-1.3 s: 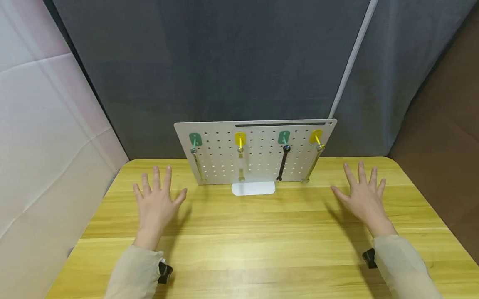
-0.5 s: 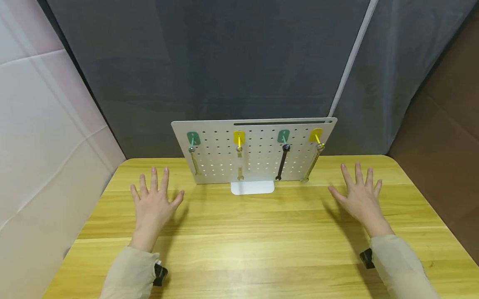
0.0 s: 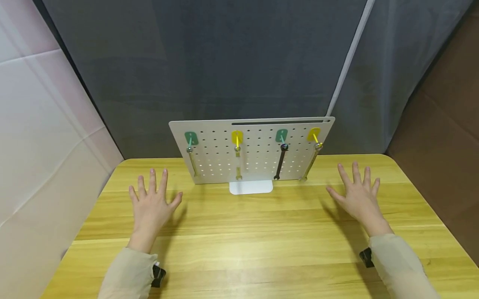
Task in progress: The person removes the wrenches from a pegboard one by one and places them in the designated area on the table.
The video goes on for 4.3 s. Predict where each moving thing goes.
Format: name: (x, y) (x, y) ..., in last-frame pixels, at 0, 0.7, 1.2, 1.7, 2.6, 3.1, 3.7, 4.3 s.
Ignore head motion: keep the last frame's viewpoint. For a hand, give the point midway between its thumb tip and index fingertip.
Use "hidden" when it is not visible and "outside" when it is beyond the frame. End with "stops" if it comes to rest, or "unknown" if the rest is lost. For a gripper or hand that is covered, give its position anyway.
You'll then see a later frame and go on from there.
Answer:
large silver wrench: (311, 163) (311, 163) (311, 163) (311, 163) (311, 163) (310, 164) (313, 169) (315, 177)

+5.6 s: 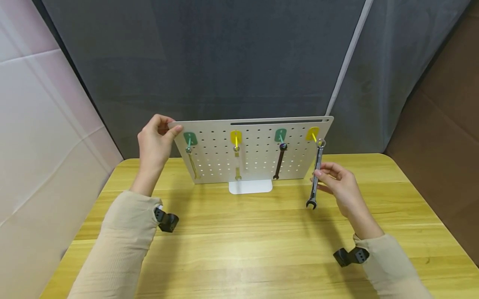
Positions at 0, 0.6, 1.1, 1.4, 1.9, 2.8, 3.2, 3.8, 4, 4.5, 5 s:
large silver wrench: (316, 174) (317, 180) (316, 189) (317, 194) (317, 201) (315, 211) stops
right hand: (304, 169) (305, 175) (304, 184) (304, 188) (305, 195) (305, 204) (304, 206) (303, 207) (303, 207) (303, 206) (292, 186)

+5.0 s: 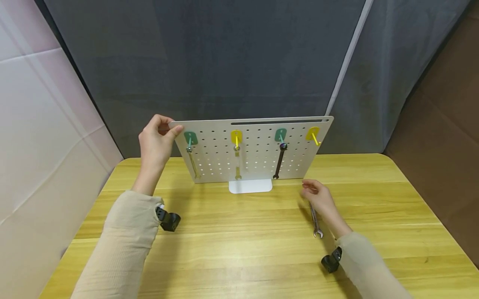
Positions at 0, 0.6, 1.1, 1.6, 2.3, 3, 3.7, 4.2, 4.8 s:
purple wrench: (280, 162) (280, 162) (280, 162) (280, 169) (283, 176) (285, 175) (296, 173) (311, 182) (321, 196)
right hand: (291, 185) (272, 172) (269, 166) (268, 170) (271, 174) (273, 172) (283, 172) (298, 180) (308, 194)

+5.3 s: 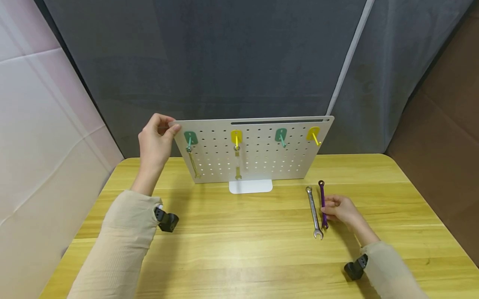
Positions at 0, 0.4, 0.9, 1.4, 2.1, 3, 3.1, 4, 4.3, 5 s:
right hand: (311, 204) (311, 208) (311, 209) (312, 209) (314, 210) (283, 180) (275, 178) (230, 173) (226, 175) (224, 179)

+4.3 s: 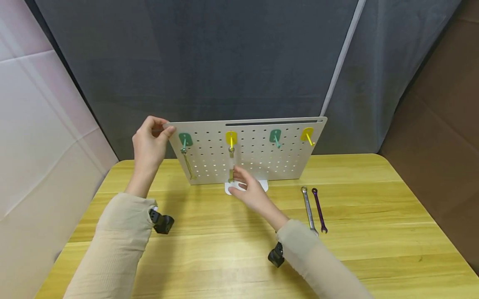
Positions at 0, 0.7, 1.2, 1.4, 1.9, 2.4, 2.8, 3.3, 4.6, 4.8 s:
silver wrench with white band: (231, 165) (231, 171) (232, 173) (233, 174) (236, 175) (235, 175) (235, 174) (247, 182) (312, 197) (319, 199)
right hand: (222, 176) (220, 180) (222, 179) (223, 178) (226, 179) (225, 178) (225, 178) (236, 185) (300, 196) (306, 198)

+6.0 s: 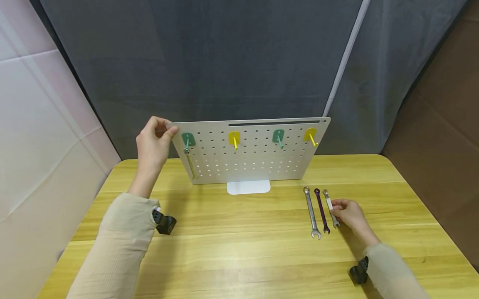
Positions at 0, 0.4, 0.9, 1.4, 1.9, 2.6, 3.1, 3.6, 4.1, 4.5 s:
small silver wrench: (190, 164) (190, 164) (190, 164) (190, 164) (190, 164) (190, 164) (190, 164) (190, 164) (189, 171) (191, 175)
right hand: (320, 207) (320, 207) (321, 208) (318, 202) (285, 184) (225, 170) (196, 171) (186, 170) (182, 175) (181, 176)

